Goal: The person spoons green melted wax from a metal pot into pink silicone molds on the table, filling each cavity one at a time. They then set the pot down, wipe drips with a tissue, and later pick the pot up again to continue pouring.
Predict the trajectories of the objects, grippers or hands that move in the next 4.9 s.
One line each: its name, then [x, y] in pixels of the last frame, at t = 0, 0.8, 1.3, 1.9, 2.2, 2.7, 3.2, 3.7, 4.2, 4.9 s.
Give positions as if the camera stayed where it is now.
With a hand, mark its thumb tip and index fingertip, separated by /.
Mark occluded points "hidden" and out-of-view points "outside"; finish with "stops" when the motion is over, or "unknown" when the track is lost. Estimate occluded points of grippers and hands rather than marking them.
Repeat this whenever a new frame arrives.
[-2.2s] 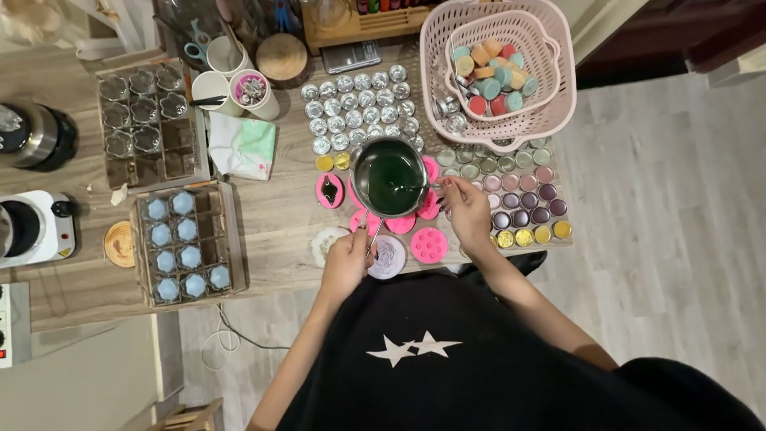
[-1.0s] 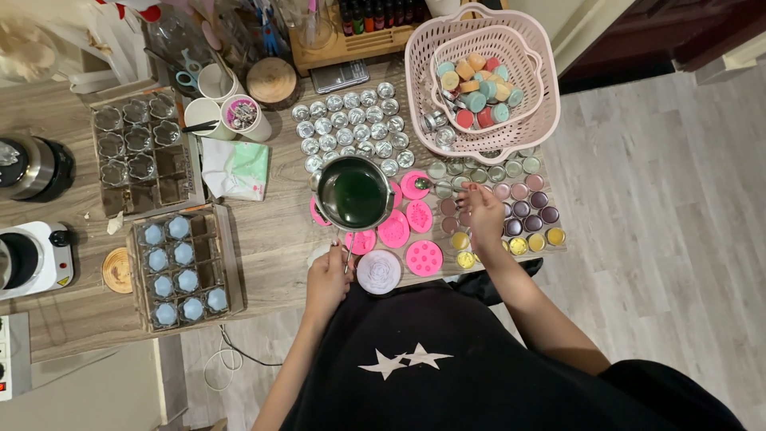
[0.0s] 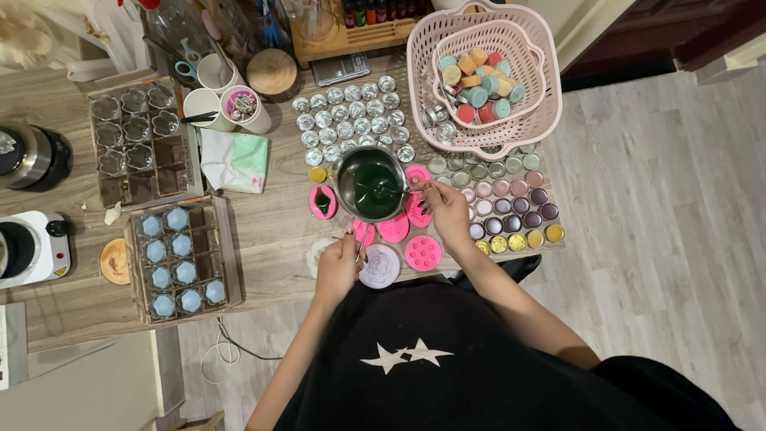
metal pouring pot: [370, 184] [362, 185] [354, 188] [366, 188] [367, 191] [359, 188] [351, 188] [358, 188] [370, 188] [364, 187]
small metal spoon: [407, 192] [443, 177] [443, 180] [405, 196] [403, 198] [439, 180] [443, 181] [403, 193] [405, 200] [447, 181]
left hand: [349, 229]/[362, 258] [344, 234]/[357, 260] [337, 234]/[352, 263] [348, 238]/[361, 263] [348, 237]/[361, 264] [342, 235]/[356, 262] [335, 234]/[350, 261] [341, 237]/[355, 263] stops
right hand: [427, 188]/[417, 185] [472, 179]/[463, 178] [466, 184]/[457, 179] [428, 191]/[418, 188] [429, 195]/[419, 193] [469, 182]/[459, 181] [465, 185]/[456, 180] [427, 190]/[417, 187] [431, 197]/[422, 196] [473, 183]/[463, 180]

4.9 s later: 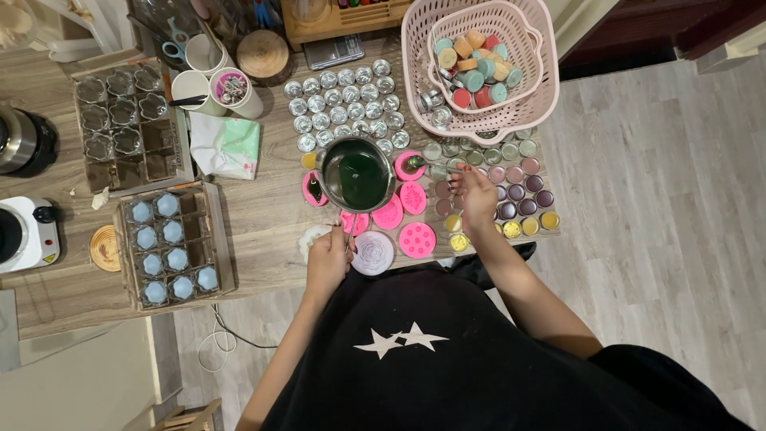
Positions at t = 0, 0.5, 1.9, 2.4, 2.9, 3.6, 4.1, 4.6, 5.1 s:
small metal spoon: [440, 166] [436, 166] [434, 166] [432, 166] [387, 189] [433, 166] [434, 166] [390, 183] [408, 170]
right hand: [467, 168]/[457, 166] [466, 167]/[455, 164] [462, 169]/[453, 165] [458, 169]/[448, 164] [409, 183]/[398, 181] [461, 167]/[452, 166] [455, 169]/[446, 163] [412, 179]/[400, 176] [439, 169]/[429, 167]

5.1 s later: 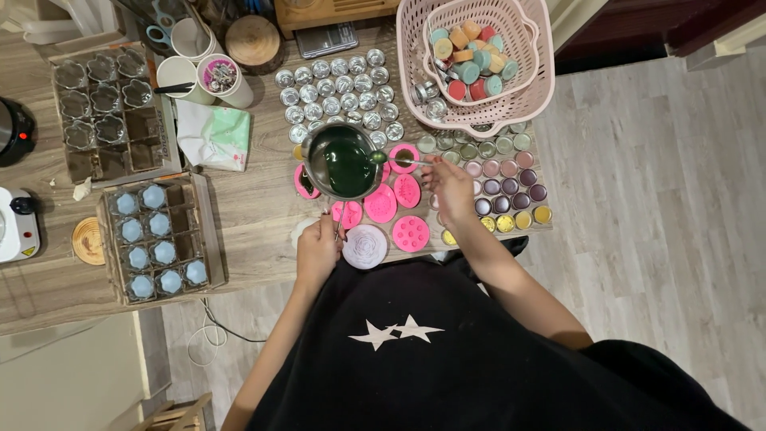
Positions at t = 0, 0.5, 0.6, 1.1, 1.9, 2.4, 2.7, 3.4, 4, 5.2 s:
small metal spoon: [407, 162] [433, 158] [433, 159] [393, 169] [399, 168] [434, 161] [432, 160] [390, 180] [432, 158] [387, 179]
right hand: [437, 161]/[427, 159] [459, 165]/[450, 159] [455, 165]/[446, 159] [418, 165]/[407, 162] [429, 167]/[419, 165] [462, 163]/[452, 160] [453, 167]/[444, 161] [416, 178]/[406, 174] [459, 161]/[450, 158] [409, 176]/[399, 174]

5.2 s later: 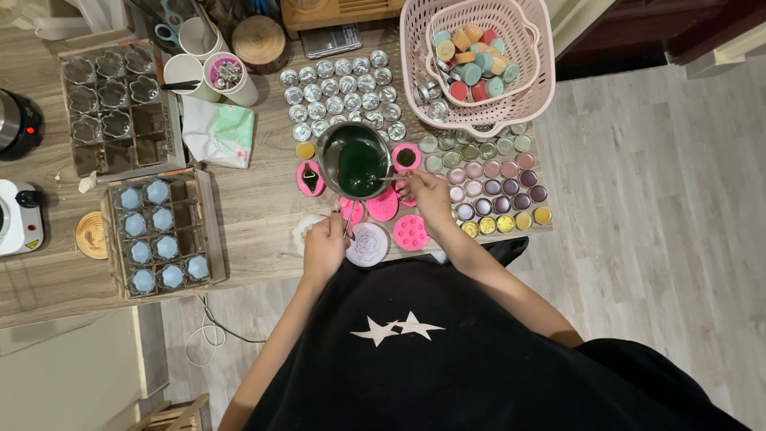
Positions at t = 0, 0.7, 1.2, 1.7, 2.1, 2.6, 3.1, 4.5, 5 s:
small metal spoon: [388, 178] [424, 158] [438, 158] [408, 159] [386, 182] [418, 165] [435, 161] [409, 170] [439, 159]
right hand: [410, 175]/[400, 173] [453, 163]/[444, 160] [463, 166]/[454, 161] [437, 162]/[426, 155] [413, 180]/[402, 175] [448, 168]/[439, 165] [460, 167]/[450, 161] [439, 171]/[428, 167] [467, 164]/[456, 159]

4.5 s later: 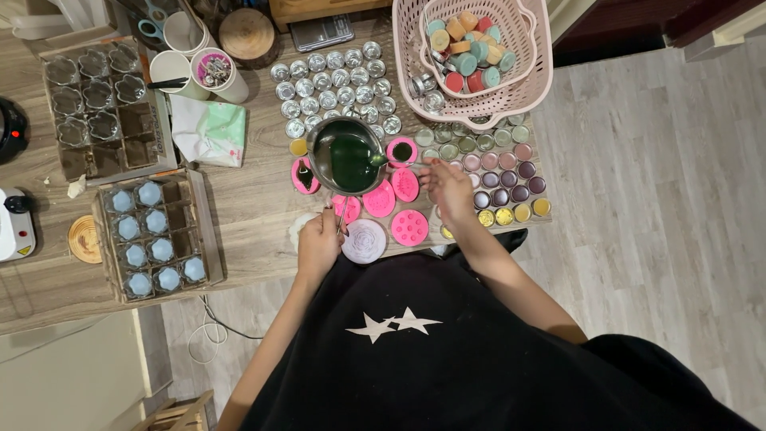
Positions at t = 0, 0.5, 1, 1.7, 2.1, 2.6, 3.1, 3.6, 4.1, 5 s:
small metal spoon: [406, 164] [435, 152] [431, 151] [389, 174] [415, 157] [436, 153] [433, 152] [434, 150] [441, 158] [438, 185]
left hand: [328, 204]/[343, 234] [328, 205]/[342, 233] [327, 205]/[341, 234] [333, 207]/[347, 234] [333, 204]/[347, 231] [331, 202]/[346, 230] [332, 201]/[347, 229] [331, 200]/[346, 229] [330, 203]/[346, 232] [336, 221]/[337, 242]
right hand: [436, 164]/[425, 160] [464, 156]/[453, 152] [452, 156]/[442, 151] [415, 173]/[405, 170] [446, 160]/[436, 157] [463, 157]/[453, 153] [461, 156]/[451, 150] [460, 155]/[451, 149] [476, 163]/[465, 160] [466, 192]/[456, 187]

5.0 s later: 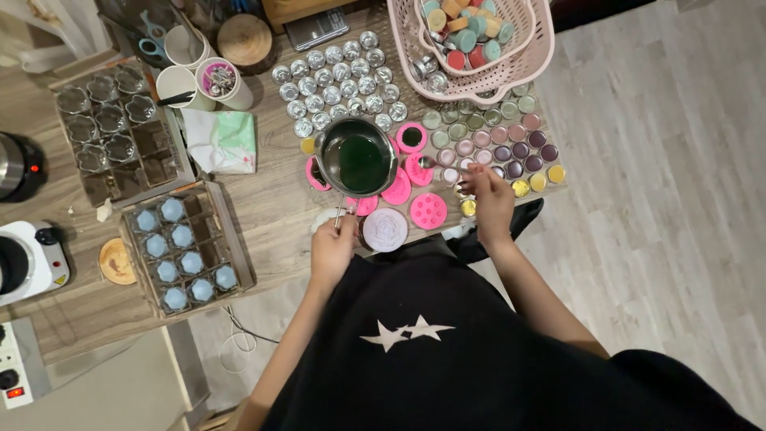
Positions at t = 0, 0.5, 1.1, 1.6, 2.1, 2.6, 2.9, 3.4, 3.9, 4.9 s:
metal pouring pot: [357, 157] [373, 165] [376, 172] stops
left hand: [351, 215]/[354, 236] [377, 229]/[377, 241] [393, 231]/[394, 248] [402, 228]/[403, 244] [401, 229]/[402, 240] [400, 226]/[400, 242] [401, 226]/[402, 238] stops
right hand: [480, 170]/[468, 167] [491, 167]/[479, 165] [485, 156]/[471, 156] stops

